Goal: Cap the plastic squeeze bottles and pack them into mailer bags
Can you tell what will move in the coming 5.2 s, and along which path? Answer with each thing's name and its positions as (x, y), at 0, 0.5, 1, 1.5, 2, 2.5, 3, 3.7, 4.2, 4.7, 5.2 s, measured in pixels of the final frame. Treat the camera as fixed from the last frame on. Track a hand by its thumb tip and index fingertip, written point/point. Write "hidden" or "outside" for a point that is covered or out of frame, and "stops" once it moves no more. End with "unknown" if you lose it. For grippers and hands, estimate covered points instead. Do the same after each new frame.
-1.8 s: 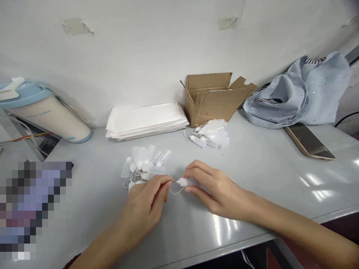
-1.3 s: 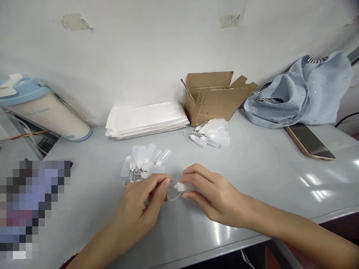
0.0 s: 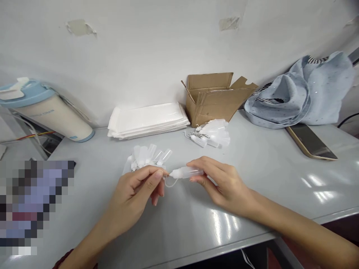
small translucent squeeze bottle: (185, 173) (185, 175) (184, 173) (171, 176) stops
small translucent squeeze bottle: (199, 140) (199, 140) (199, 140) (199, 140) (199, 142) (197, 147) (191, 164) (190, 173) (187, 175) stops
left hand: (161, 172)/(167, 182) (166, 178)/(166, 190) (167, 184)/(169, 189) (158, 189)/(152, 202) (161, 182)/(146, 199) (164, 177)/(150, 196) (166, 177)/(168, 181) (169, 179)/(172, 192) (171, 182)/(172, 194) (172, 183)/(174, 195) (169, 178)/(171, 191)
right hand: (195, 178)/(187, 169) (195, 176)/(186, 172) (191, 174)/(185, 167) (198, 152)/(193, 143) (200, 153)/(196, 150) (199, 150)/(204, 149) (197, 163)/(191, 164) (197, 164)/(193, 172) (193, 170)/(188, 176) (192, 173)/(186, 176) (192, 170)/(184, 172)

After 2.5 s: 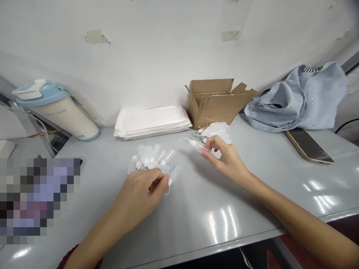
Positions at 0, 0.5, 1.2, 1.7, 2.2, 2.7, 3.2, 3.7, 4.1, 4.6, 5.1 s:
small translucent squeeze bottle: (200, 147) (195, 161) (195, 169) (191, 172) (190, 173) (190, 171) (190, 174) (190, 173) (190, 174) (188, 177) (179, 170)
left hand: (167, 175)/(155, 193) (170, 174)/(172, 179) (173, 177)/(176, 189) (175, 179)/(175, 191) (176, 180)/(177, 192) (173, 176)/(175, 189) (177, 180)/(174, 194) (177, 180)/(176, 191) (176, 179)/(175, 191) (176, 182)/(175, 194) (166, 182)/(164, 195)
right hand: (201, 150)/(205, 150) (200, 162)/(194, 163) (200, 162)/(196, 171) (196, 168)/(191, 174) (195, 171)/(189, 174) (196, 168)/(188, 171) (194, 169)/(188, 173) (195, 169)/(188, 175) (196, 168)/(189, 174) (192, 171)/(187, 176) (195, 165)/(192, 162)

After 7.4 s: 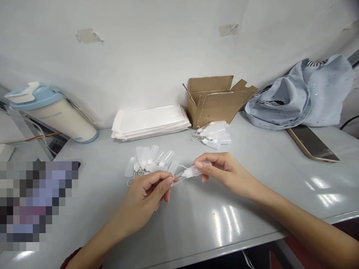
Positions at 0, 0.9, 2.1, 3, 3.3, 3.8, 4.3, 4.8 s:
small translucent squeeze bottle: (194, 171) (192, 174) (187, 175) (187, 178) (187, 178) (187, 180) (153, 188) (153, 188)
left hand: (172, 178)/(176, 189) (173, 178)/(179, 190) (171, 176)/(171, 192) (173, 180)/(173, 193) (169, 173)/(169, 194) (175, 182)/(171, 198) (149, 166)/(149, 172) (151, 169)/(135, 185)
right hand: (195, 163)/(193, 173) (196, 166)/(193, 175) (191, 173)/(184, 177) (189, 176)/(182, 180) (189, 174)/(184, 179) (189, 178)/(183, 182) (205, 146)/(202, 140) (213, 140)/(207, 135)

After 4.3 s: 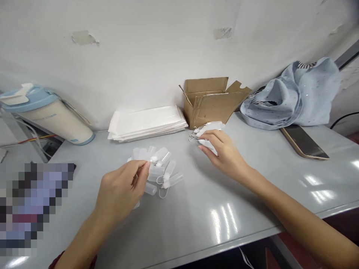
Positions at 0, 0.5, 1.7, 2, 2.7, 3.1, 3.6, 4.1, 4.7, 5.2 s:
small translucent squeeze bottle: (208, 145) (208, 143) (188, 163) (188, 164) (188, 168) (188, 168) (186, 171) (187, 172) (185, 171) (184, 176)
left hand: (146, 167)/(146, 173) (148, 170)/(132, 186) (168, 179)/(170, 183) (167, 177)/(167, 188) (167, 175)/(165, 191) (168, 177)/(165, 191) (169, 180)/(167, 193) (169, 179)/(167, 193) (168, 176)/(167, 193) (171, 182)/(166, 198)
right hand: (201, 147)/(198, 140) (209, 140)/(203, 135) (196, 156)/(192, 160) (196, 156)/(193, 163) (195, 158)/(194, 168) (194, 158)/(193, 168) (193, 162)/(191, 170) (194, 162)/(193, 172) (193, 162)/(191, 171) (189, 167)/(187, 175)

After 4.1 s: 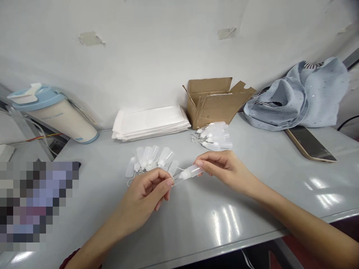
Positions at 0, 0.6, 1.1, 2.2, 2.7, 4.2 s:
small translucent squeeze bottle: (191, 172) (189, 171) (187, 176) (187, 173) (186, 173) (176, 170)
left hand: (173, 179)/(171, 192) (172, 176)/(171, 193) (174, 181)/(170, 197) (171, 177)/(168, 194) (169, 176)/(168, 193) (162, 175)/(153, 197)
right hand: (198, 162)/(196, 172) (197, 162)/(194, 171) (193, 167)/(190, 175) (195, 165)/(192, 174) (194, 166)/(189, 173) (213, 151)/(210, 146)

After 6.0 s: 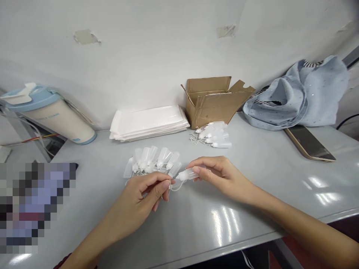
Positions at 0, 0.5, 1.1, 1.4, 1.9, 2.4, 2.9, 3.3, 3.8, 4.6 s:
small translucent squeeze bottle: (188, 174) (186, 177) (188, 182) (191, 174) (188, 181) (190, 181) (189, 183) (187, 183) hidden hidden
small translucent squeeze bottle: (222, 145) (222, 145) (222, 145) (222, 145) (222, 145) (222, 145) (222, 145) (222, 145) (218, 148) (213, 150)
left hand: (171, 180)/(174, 190) (172, 183)/(173, 197) (176, 190)/(173, 207) (176, 188)/(181, 192) (174, 186)/(175, 200) (173, 190)/(179, 199) (174, 191)/(177, 201) (173, 191)/(175, 200) (160, 174)/(159, 180) (158, 171)/(157, 182)
right hand: (194, 169)/(186, 175) (192, 174)/(183, 176) (189, 178)/(185, 183) (195, 168)/(190, 175) (192, 175)/(187, 182) (193, 175)/(189, 182) (192, 177)/(188, 185) (188, 179)/(184, 185) (211, 148)/(206, 144) (216, 152)/(215, 153)

